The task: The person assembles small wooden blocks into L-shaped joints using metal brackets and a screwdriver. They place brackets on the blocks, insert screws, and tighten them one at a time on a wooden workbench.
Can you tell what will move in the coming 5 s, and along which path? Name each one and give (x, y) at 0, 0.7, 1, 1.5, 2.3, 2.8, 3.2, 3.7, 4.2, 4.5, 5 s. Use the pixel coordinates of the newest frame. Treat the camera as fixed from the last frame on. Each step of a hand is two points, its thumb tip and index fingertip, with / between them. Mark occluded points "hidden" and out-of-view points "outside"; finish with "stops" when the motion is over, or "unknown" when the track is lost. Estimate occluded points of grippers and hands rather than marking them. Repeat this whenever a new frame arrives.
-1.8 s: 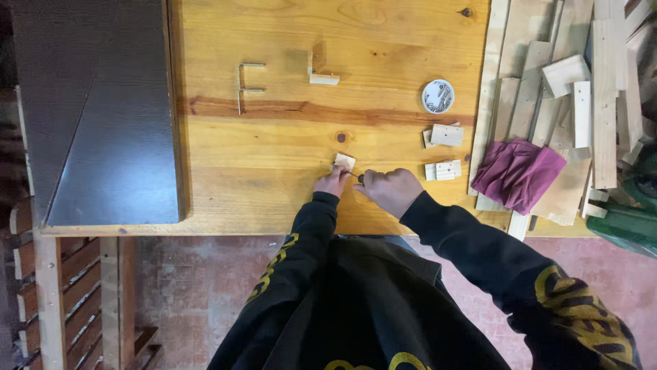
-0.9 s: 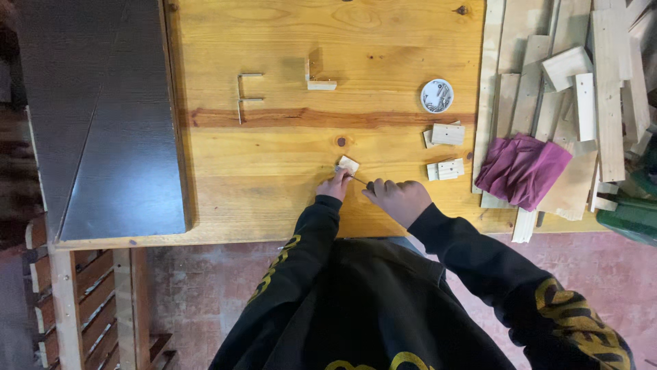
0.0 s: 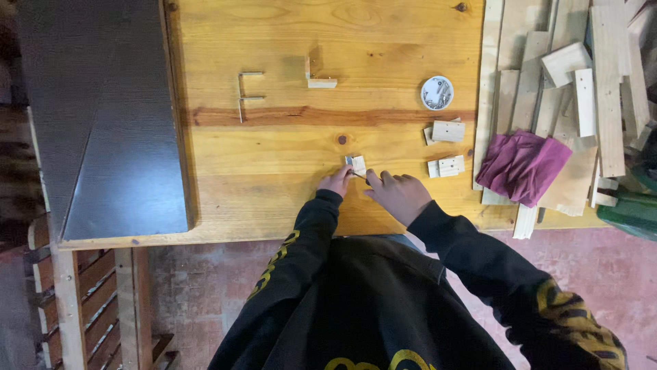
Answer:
screwdriver with black and green handle: (366, 180) (376, 185) (385, 188) (382, 187) (409, 188) (423, 188) (419, 188) (411, 172) stops
small wooden block: (356, 165) (360, 177) (359, 177) (359, 177) (356, 182) (357, 181) (358, 180) (357, 182) (353, 180) stops
metal L bracket: (349, 162) (353, 165) (351, 164) (356, 167) (355, 172) (358, 171) (358, 172) (359, 173) (362, 172) (358, 172) (354, 173)
left hand: (352, 174)/(353, 168) (353, 175)/(354, 170) (367, 184)/(350, 168) (356, 177)/(351, 167) (352, 177)/(348, 166) (351, 179)/(347, 167) (352, 179)/(345, 168) (357, 193)/(350, 170) (356, 190)/(351, 167) (349, 192)/(346, 172) (350, 187)/(346, 165)
right hand: (369, 192)/(373, 177) (385, 187)/(385, 195) (390, 191)/(387, 194) (385, 190)/(384, 191) (370, 186)/(376, 183) (430, 190)/(433, 189) (411, 206)/(419, 198) (369, 182)/(364, 162) (365, 176)/(363, 169) (361, 176)/(360, 167) (402, 168)/(404, 153)

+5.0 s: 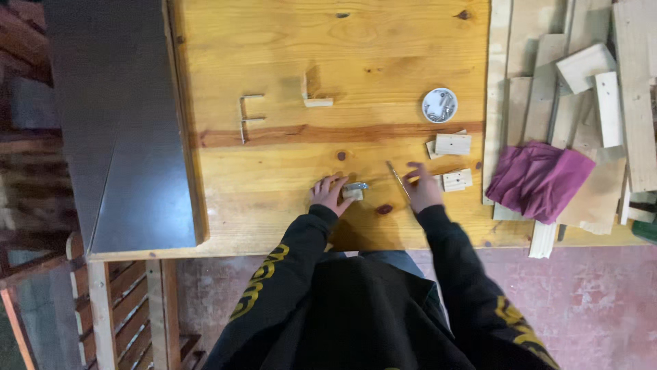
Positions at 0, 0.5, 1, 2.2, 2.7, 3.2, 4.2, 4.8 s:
small wooden block: (353, 193) (356, 193) (354, 180) (353, 173) (349, 172) (348, 174) (351, 172) (354, 171)
metal L bracket: (356, 186) (356, 185) (347, 176) (348, 177) (346, 178) (341, 181) hidden (349, 177)
left hand: (352, 200)/(348, 177) (352, 192)/(350, 181) (353, 180)/(338, 170) (344, 181)/(350, 164) (342, 181)/(354, 165) (337, 184)/(345, 166) (340, 183)/(351, 166) (347, 182)/(349, 168)
right hand: (405, 180)/(408, 165) (453, 114)/(444, 110) (451, 111)/(448, 104) (359, 180)/(361, 175) (349, 177)/(350, 174) (344, 179)/(347, 178) stops

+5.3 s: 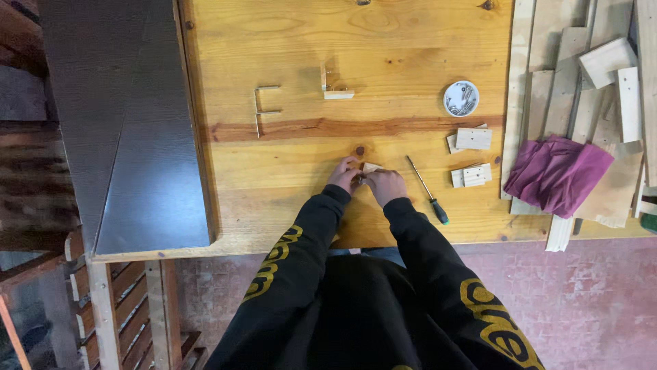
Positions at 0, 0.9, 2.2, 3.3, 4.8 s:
screwdriver with black and green handle: (428, 191) (403, 201) (377, 185) (379, 186) (375, 181)
left hand: (361, 169)/(357, 158) (362, 179)/(361, 175) (364, 178)/(363, 173) (368, 177)/(366, 171) (371, 178)/(366, 172)
right hand: (363, 180)/(367, 179) (410, 213)/(417, 204) (385, 191)/(380, 192) (395, 195)/(391, 197) (381, 188)/(379, 189)

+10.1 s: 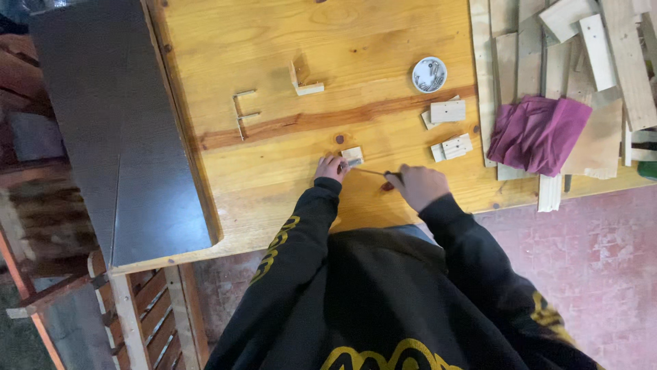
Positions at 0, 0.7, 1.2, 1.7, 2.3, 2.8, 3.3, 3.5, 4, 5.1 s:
screwdriver with black and green handle: (384, 175) (419, 161) stops
small wooden block: (352, 156) (359, 185) (369, 177) (375, 185) (375, 188) (367, 194) (330, 181) (327, 183) (328, 187) (333, 181)
metal L bracket: (353, 162) (347, 178) (372, 161) (383, 173) (382, 176) (376, 177) (342, 169) (340, 173) (341, 176) (348, 170)
flat wooden piece with a hole: (448, 111) (448, 111) (448, 111) (448, 111) (448, 111) (451, 112) (372, 166) (376, 159) (446, 117) (439, 118)
small drilled wooden block: (457, 146) (457, 146) (457, 146) (457, 146) (457, 146) (457, 146) (457, 146) (457, 146) (457, 146) (358, 175)
left hand: (351, 169)/(346, 161) (362, 191)/(355, 186) (376, 183)/(360, 157) (373, 172)/(368, 165) (377, 174)/(378, 170) (367, 179)/(364, 175) (326, 161)/(323, 160) (323, 162)/(320, 160) (324, 166)/(323, 164) (330, 163)/(325, 156)
right hand: (388, 178)/(406, 181) (392, 191)/(397, 163) (370, 185)/(377, 178) (380, 196)/(377, 178) (404, 177)/(401, 168) (456, 125)/(455, 104) (378, 174)/(372, 156) (385, 165)/(378, 149) (457, 133)/(460, 107) (366, 173)/(363, 167)

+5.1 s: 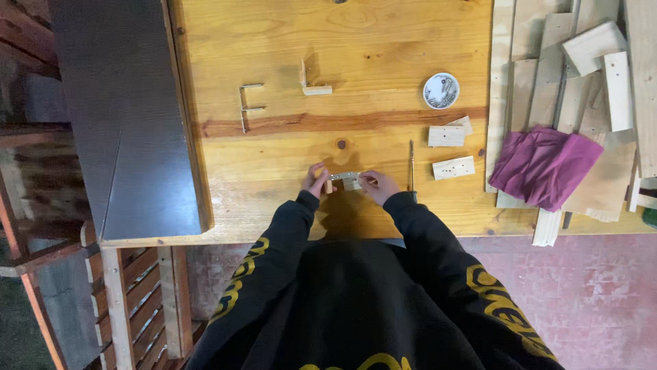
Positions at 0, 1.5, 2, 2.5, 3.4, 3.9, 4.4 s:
small wooden block: (327, 185) (337, 181) (336, 181) (336, 182) (338, 181) stops
left hand: (326, 166)/(322, 158) (350, 196)/(347, 186) (344, 192)/(348, 176) (346, 190)/(349, 176) (347, 187)/(350, 180) (353, 185)/(356, 174) (356, 184)/(359, 171)
right hand: (362, 181)/(360, 175) (354, 181)/(357, 172) (353, 176)/(358, 174) (353, 173)/(351, 171) (359, 174)/(359, 168) (443, 91)/(442, 89) (433, 87)/(431, 86)

